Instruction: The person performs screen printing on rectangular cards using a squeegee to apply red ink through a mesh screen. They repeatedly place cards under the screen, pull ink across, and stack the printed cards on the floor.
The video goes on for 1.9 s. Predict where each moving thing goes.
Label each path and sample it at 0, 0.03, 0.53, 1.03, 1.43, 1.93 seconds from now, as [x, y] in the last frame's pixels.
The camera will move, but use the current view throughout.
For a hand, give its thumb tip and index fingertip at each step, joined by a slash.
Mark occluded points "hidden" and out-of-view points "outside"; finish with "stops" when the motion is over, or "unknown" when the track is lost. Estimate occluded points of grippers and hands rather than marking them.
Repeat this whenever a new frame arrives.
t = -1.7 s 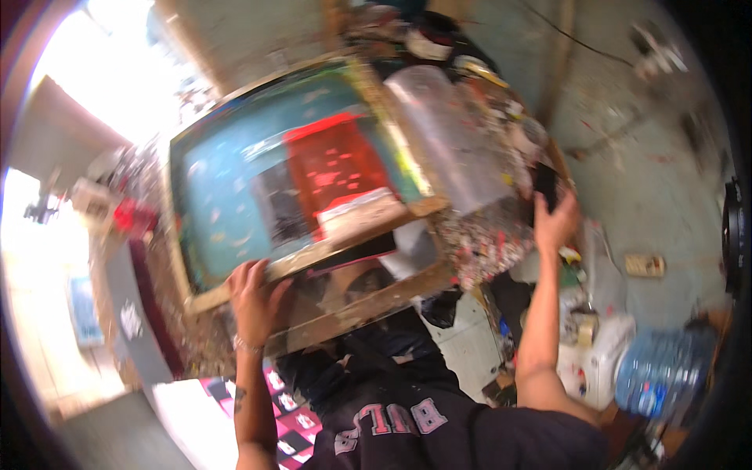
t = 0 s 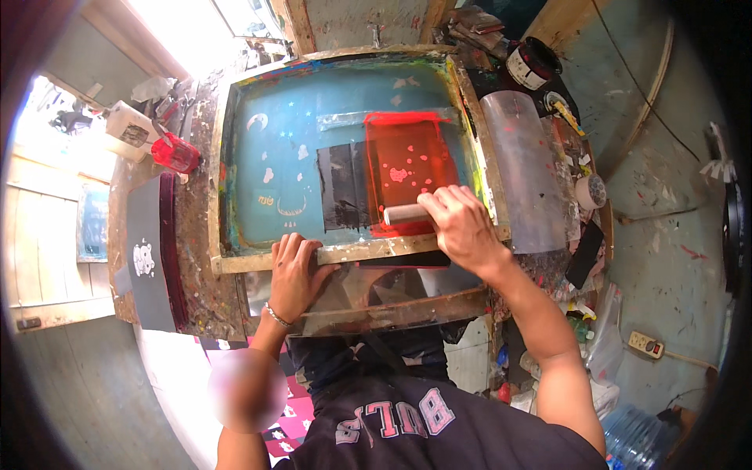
wooden screen printing frame: [350, 159] [350, 157] [349, 91] [395, 24] [304, 23] [307, 26]
wooden squeegee: [421, 213] [420, 215] [450, 34] hidden hidden hidden
black card with bear print: [405, 261] [405, 261] [405, 261] [327, 261] [320, 289] [281, 395]
left hand: [337, 267]/[319, 246] [336, 266]/[318, 245] [357, 229]/[341, 196] [297, 329]/[273, 309] [299, 331]/[305, 326] [299, 423]/[301, 425]
right hand: [438, 203]/[424, 192] [437, 214]/[426, 204] [422, 39]/[472, 25] outside [448, 193]/[463, 162] [482, 74]/[498, 59]

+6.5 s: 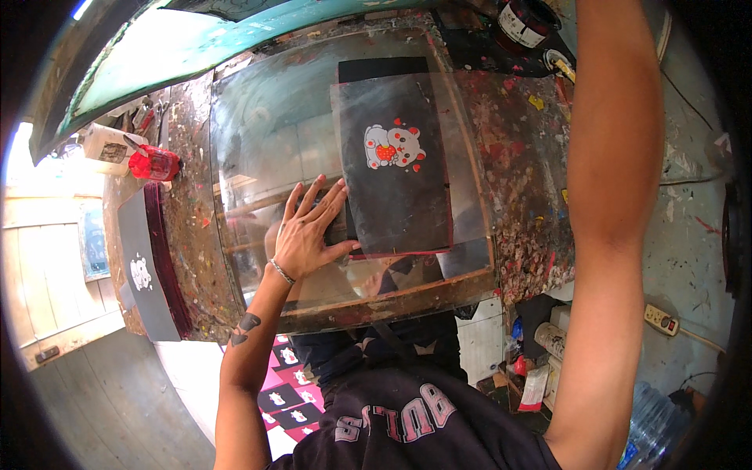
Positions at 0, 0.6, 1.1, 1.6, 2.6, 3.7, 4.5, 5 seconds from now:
wooden screen printing frame: hidden hidden outside [278, 30] [325, 139] [329, 140] [219, 47] [277, 8]
wooden squeegee: hidden hidden hidden outside [401, 130] [405, 189] hidden hidden
black card with bear print: [394, 155] [394, 154] [394, 154] [394, 154] [394, 154] [394, 154] [372, 177] [325, 280]

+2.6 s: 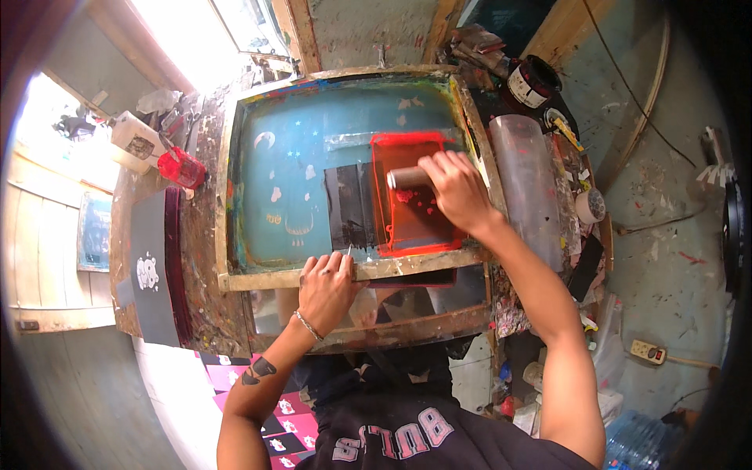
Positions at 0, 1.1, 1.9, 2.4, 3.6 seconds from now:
wooden screen printing frame: [353, 176] [356, 177] [306, 76] [331, 49] [352, 55]
wooden squeegee: [421, 176] [421, 227] hidden hidden hidden
black card with bear print: [405, 277] [405, 277] [386, 218] [321, 319] hidden
left hand: [360, 284]/[348, 266] [360, 284]/[346, 268] [371, 305]/[363, 272] [290, 364]/[299, 374] [352, 440]/[353, 447]
right hand: [439, 178]/[426, 164] [438, 225]/[425, 214] [429, 4]/[480, 18] [487, 105]/[488, 71] [462, 39]/[454, 18]

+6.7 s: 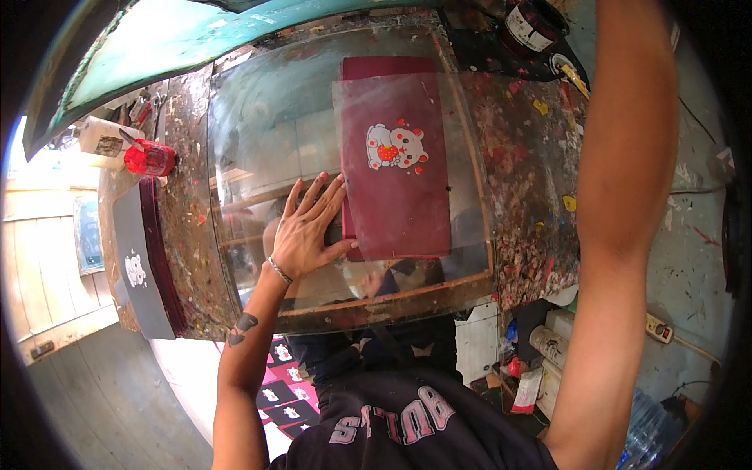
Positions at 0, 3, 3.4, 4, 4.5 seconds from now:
wooden screen printing frame: hidden [233, 23] [311, 116] [327, 142] [329, 139]
wooden squeegee: hidden hidden [430, 137] [412, 193] [385, 80]
maroon card with bear print: [395, 155] [382, 283] stops
clear plastic alignment sheet: [394, 164] [487, 138] [436, 141] stops
left hand: [357, 244]/[344, 182] [502, 149]/[492, 138] [282, 215]/[252, 164] [340, 256]/[325, 238] [340, 258]/[325, 237]

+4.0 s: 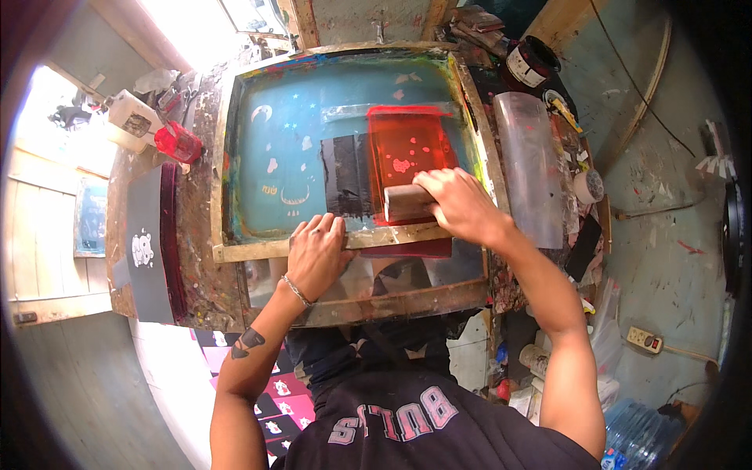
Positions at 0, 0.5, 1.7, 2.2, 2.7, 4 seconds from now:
wooden screen printing frame: [350, 150] [352, 148] [305, 40] [327, 37] outside [350, 3]
wooden squeegee: [419, 201] [403, 103] hidden hidden hidden outside
maroon card with bear print: [405, 249] [405, 249] [363, 202] [318, 282] [275, 371] hidden
left hand: [351, 254]/[339, 235] [351, 256]/[340, 234] [331, 292]/[323, 260] [285, 336]/[290, 331] [276, 404]/[278, 403] [262, 322]/[262, 316]
right hand: [437, 197]/[423, 179] [422, 101]/[406, 92] outside outside outside outside

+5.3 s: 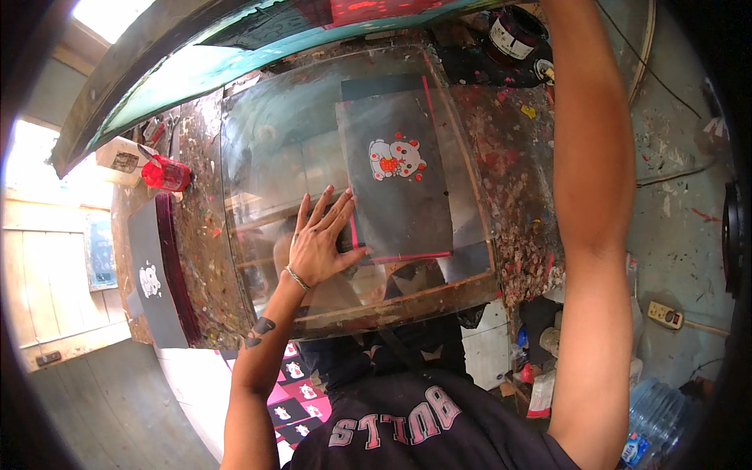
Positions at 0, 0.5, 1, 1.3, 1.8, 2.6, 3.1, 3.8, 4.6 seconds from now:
wooden screen printing frame: [264, 33] [256, 38] [256, 46] [260, 40] [253, 42] [257, 41] [253, 46] [248, 46] [322, 152]
left hand: [365, 250]/[352, 196] [363, 249]/[351, 195] [362, 250]/[350, 195] [362, 249]/[350, 196] [366, 250]/[350, 195] [366, 252]/[350, 195] [368, 253]/[350, 194] [365, 238]/[347, 189] [326, 256]/[304, 234]
right hand: outside outside outside outside outside outside outside outside [425, 220]/[431, 185]

